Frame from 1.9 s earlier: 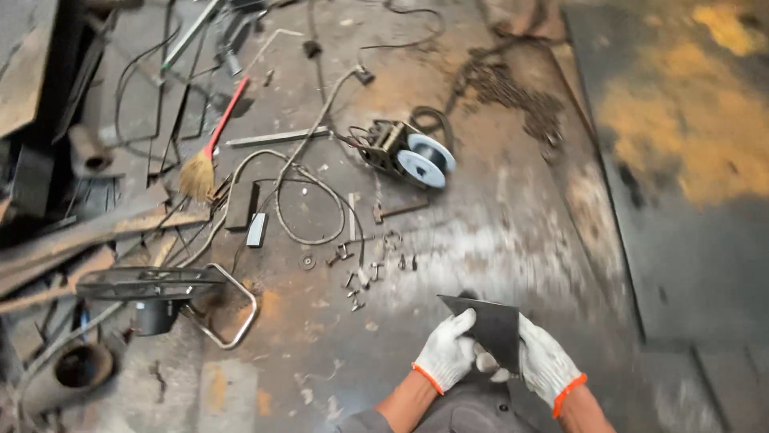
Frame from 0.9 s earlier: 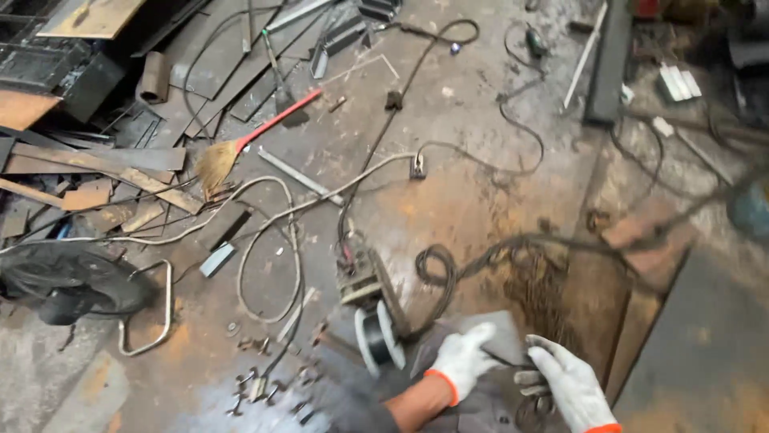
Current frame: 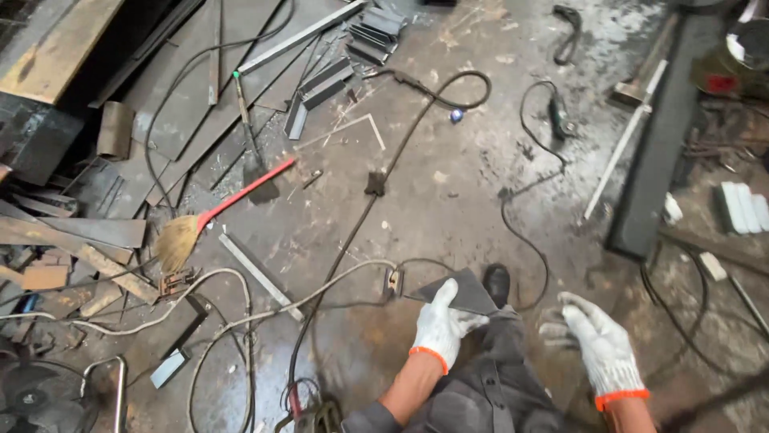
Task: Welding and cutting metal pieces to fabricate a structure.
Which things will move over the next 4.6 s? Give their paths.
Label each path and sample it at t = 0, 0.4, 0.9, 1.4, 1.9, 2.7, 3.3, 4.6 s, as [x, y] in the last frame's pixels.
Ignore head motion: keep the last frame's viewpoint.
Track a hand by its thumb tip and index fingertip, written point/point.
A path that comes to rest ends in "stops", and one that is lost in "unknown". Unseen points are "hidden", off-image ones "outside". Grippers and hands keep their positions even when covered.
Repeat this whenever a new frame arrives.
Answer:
small dark steel plate: [459, 292] [451, 168] [456, 15] outside [452, 29] [465, 25] [473, 23] [461, 15]
L-shaped steel square ruler: [352, 124] [352, 124] [352, 124] [352, 124] [352, 124] [356, 124] [385, 123] [420, 60]
left hand: [450, 283]/[466, 292] [438, 162]/[453, 173] [452, 6]/[456, 24] outside [453, 22]/[456, 33] [377, 108]/[378, 111] [405, 104]/[405, 111] [468, 43]/[462, 45]
right hand: [573, 314]/[563, 302] [538, 98]/[529, 97] outside outside [457, 19]/[447, 27] [488, 20]/[490, 22] [471, 15]/[474, 18] [465, 12]/[461, 17]

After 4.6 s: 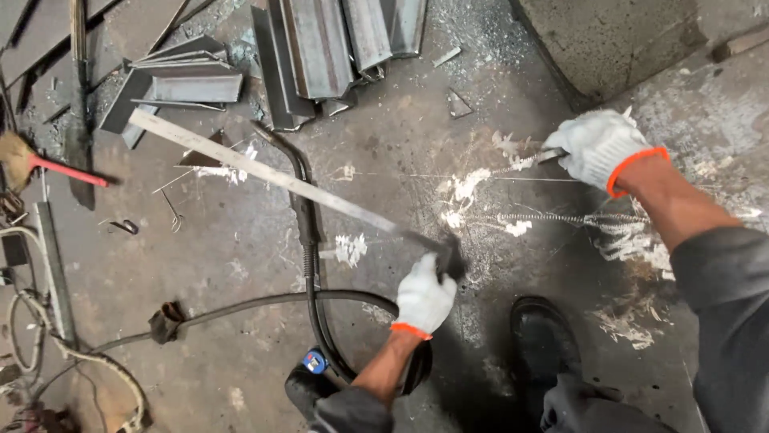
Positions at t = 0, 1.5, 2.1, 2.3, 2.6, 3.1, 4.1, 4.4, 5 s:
small dark steel plate: [550, 153] [551, 158] [573, 111] [564, 117] [568, 113] [570, 107] stops
L-shaped steel square ruler: [324, 200] [578, 190] [383, 205] [374, 221] [402, 247] [424, 258] [411, 250] stops
left hand: [446, 275]/[435, 257] [520, 197]/[511, 194] [526, 197]/[507, 198] [539, 194]/[519, 196] [552, 190]/[537, 190] [558, 189]/[545, 189] stops
right hand: [565, 158]/[549, 154] [619, 234]/[594, 228] [572, 143]/[564, 143] [570, 149]/[563, 143] [574, 150]/[567, 137] [582, 152]/[572, 131] [584, 153]/[563, 139] [586, 151]/[565, 141] [590, 153]/[572, 143]

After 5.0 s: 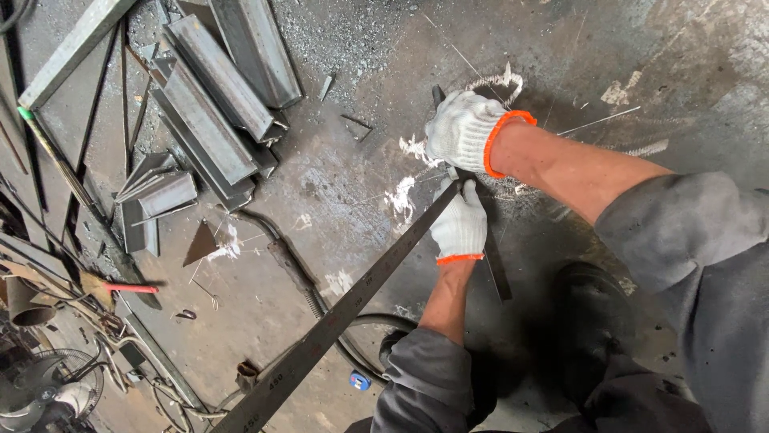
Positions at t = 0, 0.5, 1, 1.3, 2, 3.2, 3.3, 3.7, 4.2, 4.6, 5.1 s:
small dark steel plate: [439, 101] [438, 101] [431, 103] [409, 113] [398, 118] [402, 113] [403, 111] [404, 107] [403, 107] [402, 107] [390, 124]
L-shaped steel square ruler: [367, 286] [366, 287] [352, 287] [327, 295] [332, 303] [340, 289] [342, 287] [354, 278] [370, 274] [376, 274] [306, 335]
left hand: [472, 180]/[459, 182] [471, 179]/[459, 184] [464, 186]/[452, 190] [439, 197]/[429, 197] [430, 197]/[424, 196] [438, 184]/[423, 183] [438, 184]/[425, 182] [437, 183]/[426, 184] [435, 191]/[425, 187] [436, 189]/[427, 185] [375, 245]/[370, 248]
right hand: [476, 144]/[459, 138] [479, 146]/[458, 137] [462, 146]/[452, 132] [434, 150]/[427, 139] [426, 156]/[419, 146] [426, 151]/[421, 139] [422, 152]/[418, 139] [424, 149]/[420, 132] [429, 141]/[424, 123] [428, 145]/[423, 127] [411, 158]/[412, 159]

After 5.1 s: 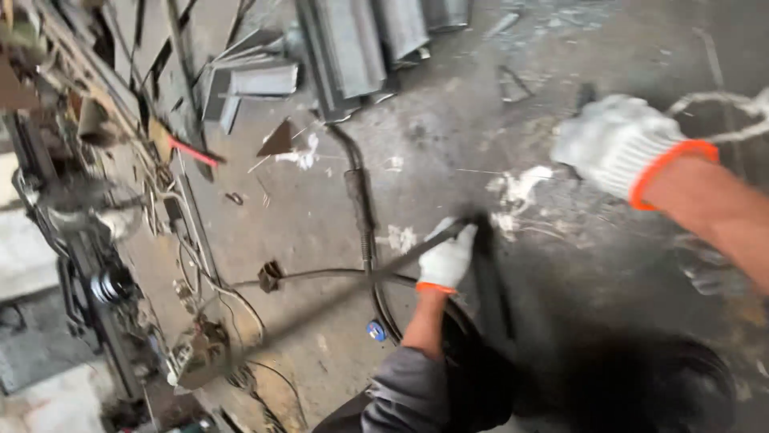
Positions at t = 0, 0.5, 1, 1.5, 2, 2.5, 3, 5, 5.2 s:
small dark steel plate: [584, 106] [605, 155] [563, 140] [560, 165] [554, 190] [554, 190] [554, 190] hidden hidden
L-shaped steel square ruler: [367, 281] [325, 244] [305, 225] [304, 243] [330, 257] [348, 265] [358, 280] [250, 310] [223, 313]
MIG welding torch with black hose: [359, 202] [359, 202] [358, 202] [327, 234] [370, 286] [415, 292] [540, 346] hidden hidden
left hand: [473, 226]/[462, 225] [373, 257]/[374, 258] [369, 231]/[347, 229] [327, 272]/[318, 253] [353, 336]/[335, 299] [404, 356]/[375, 317] [377, 318]/[369, 296] [274, 329]/[288, 332] [255, 325]/[261, 314]
right hand: [585, 155]/[581, 156] [686, 100]/[654, 101] [592, 163]/[562, 144] [590, 172]/[533, 153] [557, 182]/[558, 155] [391, 316]/[414, 320] [502, 383]/[485, 318] unknown

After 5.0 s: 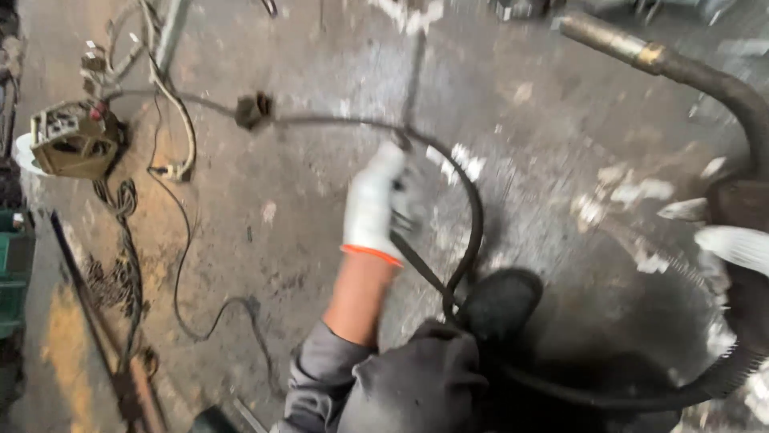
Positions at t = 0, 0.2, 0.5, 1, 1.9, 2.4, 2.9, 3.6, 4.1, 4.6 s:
L-shaped steel square ruler: [413, 96] [348, 80] [348, 105] [334, 127] [412, 150] stops
left hand: [393, 144]/[401, 159] [362, 126]/[365, 120] [397, 139]/[377, 127] [372, 164]/[372, 170] outside/[753, 185] outside/[756, 177] [764, 210]/[747, 193] [752, 218]/[755, 177] [751, 217]/[742, 174] [751, 206]/[736, 185]

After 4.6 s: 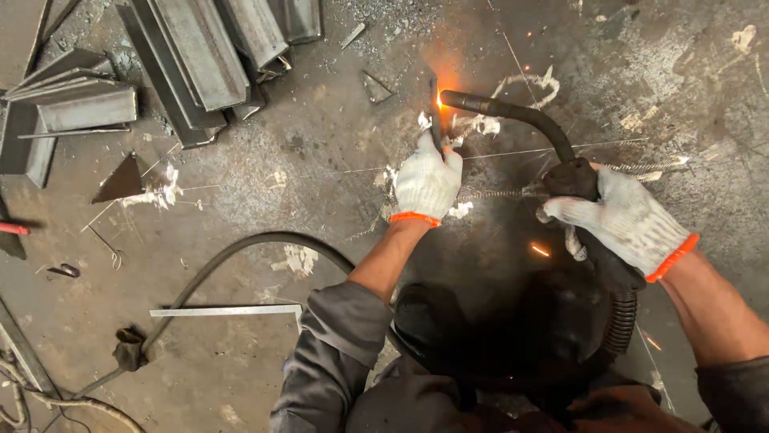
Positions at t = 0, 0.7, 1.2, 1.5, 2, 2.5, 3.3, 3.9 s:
small dark steel plate: [435, 113] [442, 115] [461, 124] [455, 114] [455, 114] [455, 114] [455, 114] hidden
MIG welding torch with black hose: [579, 192] [596, 217] [598, 235] [596, 234] [593, 234] [594, 233] [586, 191] [578, 185]
left hand: [447, 149]/[431, 139] [451, 147]/[434, 137] [453, 144]/[428, 118] [492, 167]/[472, 116] [492, 172]/[475, 112] [495, 174]/[479, 113] [430, 136]/[403, 104] [453, 157]/[451, 126]
right hand: [548, 205]/[553, 190] [565, 228]/[567, 219] [564, 250]/[572, 240] [561, 248]/[579, 252] [557, 250]/[573, 251] [557, 251]/[569, 247] [550, 202]/[563, 200] [540, 198]/[552, 199]

